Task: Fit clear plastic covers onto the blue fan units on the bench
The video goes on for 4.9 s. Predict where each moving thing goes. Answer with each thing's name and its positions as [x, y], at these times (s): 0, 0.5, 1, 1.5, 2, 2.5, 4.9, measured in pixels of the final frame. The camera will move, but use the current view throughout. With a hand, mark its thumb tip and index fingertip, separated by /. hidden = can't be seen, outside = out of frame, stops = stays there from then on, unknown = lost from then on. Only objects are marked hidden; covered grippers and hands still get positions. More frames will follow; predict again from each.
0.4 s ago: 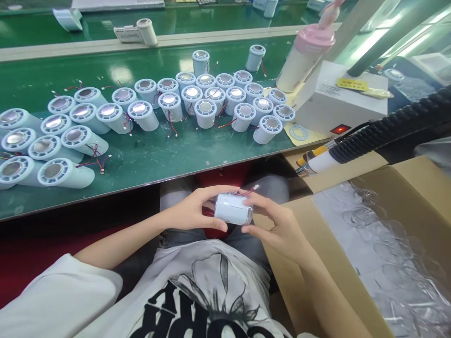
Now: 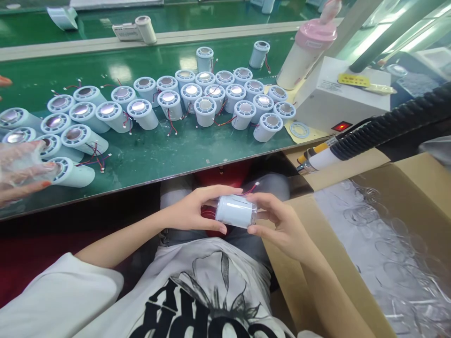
light blue fan unit: [234, 211] [235, 212] [236, 213] [237, 217] [243, 205] [274, 179] [193, 49]
clear plastic cover: [238, 212] [239, 214] [240, 214] [243, 219] [252, 207] [292, 182] [194, 51]
left hand: [226, 235]/[243, 191] [224, 235]/[243, 192] [223, 235]/[243, 194] [224, 241]/[246, 204] [241, 219]/[247, 183] [288, 180]/[286, 164] [219, 157]/[219, 134]
right hand: [248, 225]/[246, 200] [252, 212]/[248, 200] [256, 197]/[246, 207] [252, 199]/[246, 233] [254, 225]/[260, 195] [291, 193]/[293, 178] [368, 211]/[331, 199]

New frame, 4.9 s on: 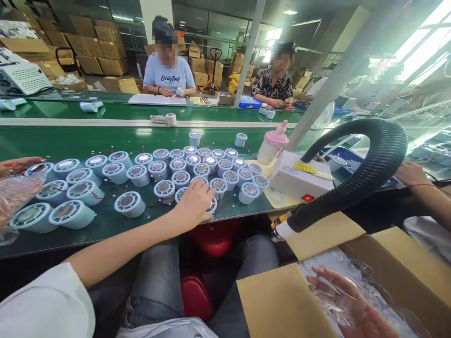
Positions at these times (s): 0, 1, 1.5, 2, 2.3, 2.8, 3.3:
light blue fan unit: [208, 207] [237, 278] [240, 279] [241, 282] [239, 284] stops
clear plastic cover: [333, 299] [241, 283] [242, 283] [243, 287] [241, 289] [240, 291] [240, 292]
left hand: [210, 216]/[212, 197] [233, 306]/[247, 265] [234, 302]/[247, 260] [229, 312]/[249, 264] [227, 312]/[248, 265] [222, 315]/[247, 268] [225, 312]/[245, 272]
right hand: [349, 296]/[314, 275] [255, 274]/[256, 289] [247, 311]/[251, 280] [251, 305]/[253, 276] [252, 291]/[251, 275] [255, 271]/[248, 286] [254, 264]/[237, 315]

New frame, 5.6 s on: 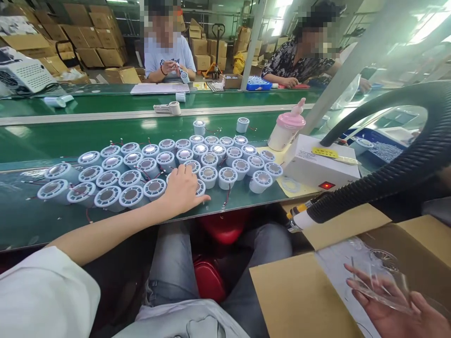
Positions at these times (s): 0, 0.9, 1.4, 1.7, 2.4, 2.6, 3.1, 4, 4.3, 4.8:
light blue fan unit: [197, 190] [228, 260] [236, 257] [240, 257] [241, 262] [241, 261] [286, 236] [272, 265] [270, 268] [268, 272]
clear plastic cover: hidden [251, 258] [244, 260] [244, 258] [245, 262] [245, 261] [292, 240] [281, 267] [278, 270] [275, 274]
left hand: [211, 198]/[193, 186] [239, 257]/[240, 262] [236, 285]/[246, 246] [238, 277]/[248, 244] [230, 292]/[249, 245] [231, 289]/[250, 241] [284, 234]/[284, 220] [248, 287]/[273, 250] [246, 292]/[272, 253] [242, 294]/[269, 256]

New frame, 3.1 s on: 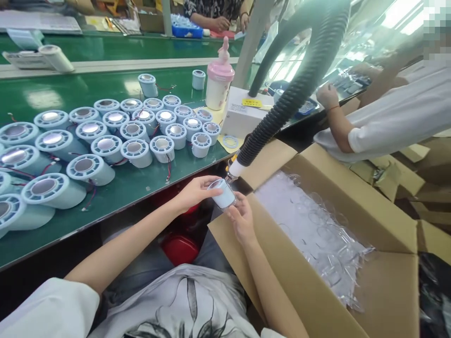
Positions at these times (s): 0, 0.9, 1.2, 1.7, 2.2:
light blue fan unit: [222, 193] [197, 230] [192, 235] [191, 239] [186, 238]
clear plastic cover: [225, 195] [201, 230] [196, 235] [194, 240] [190, 239]
left hand: [224, 192]/[225, 179] [195, 253]/[212, 210] [194, 257]/[211, 214] [189, 262]/[208, 218] [189, 263]/[205, 219]
right hand: [230, 205]/[232, 195] [217, 243]/[217, 217] [218, 237]/[216, 219] [218, 220]/[215, 229] [213, 214]/[203, 250]

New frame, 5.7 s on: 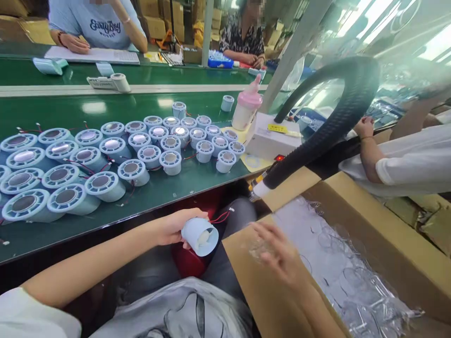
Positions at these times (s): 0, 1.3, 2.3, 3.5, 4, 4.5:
light blue fan unit: [199, 236] [210, 243] [210, 250] [210, 251] [229, 221] [246, 210]
clear plastic cover: [259, 246] [213, 245] [213, 250] [213, 252] [232, 223] [249, 212]
left hand: [210, 215]/[208, 229] [207, 262]/[217, 224] [199, 277]/[217, 229] [199, 274]/[216, 232] [223, 235]/[231, 194] [242, 215]/[248, 195]
right hand: [262, 247]/[253, 226] [220, 265]/[219, 240] [224, 253]/[224, 237] [228, 229]/[210, 269] [234, 238]/[240, 216] [244, 228]/[252, 206]

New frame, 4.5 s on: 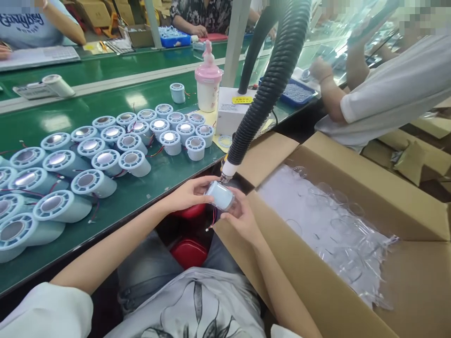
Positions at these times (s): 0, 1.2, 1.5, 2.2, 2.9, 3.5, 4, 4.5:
light blue fan unit: [220, 195] [126, 118] [105, 100] [121, 108] stops
light blue fan unit: [135, 163] [135, 163] [135, 163] [152, 187] [179, 236] [187, 230] [187, 237] [186, 240]
clear plastic cover: [223, 197] [128, 119] [107, 102] [123, 109] stops
clear plastic cover: hidden hidden hidden hidden [204, 221] [192, 230] [192, 236] [191, 240]

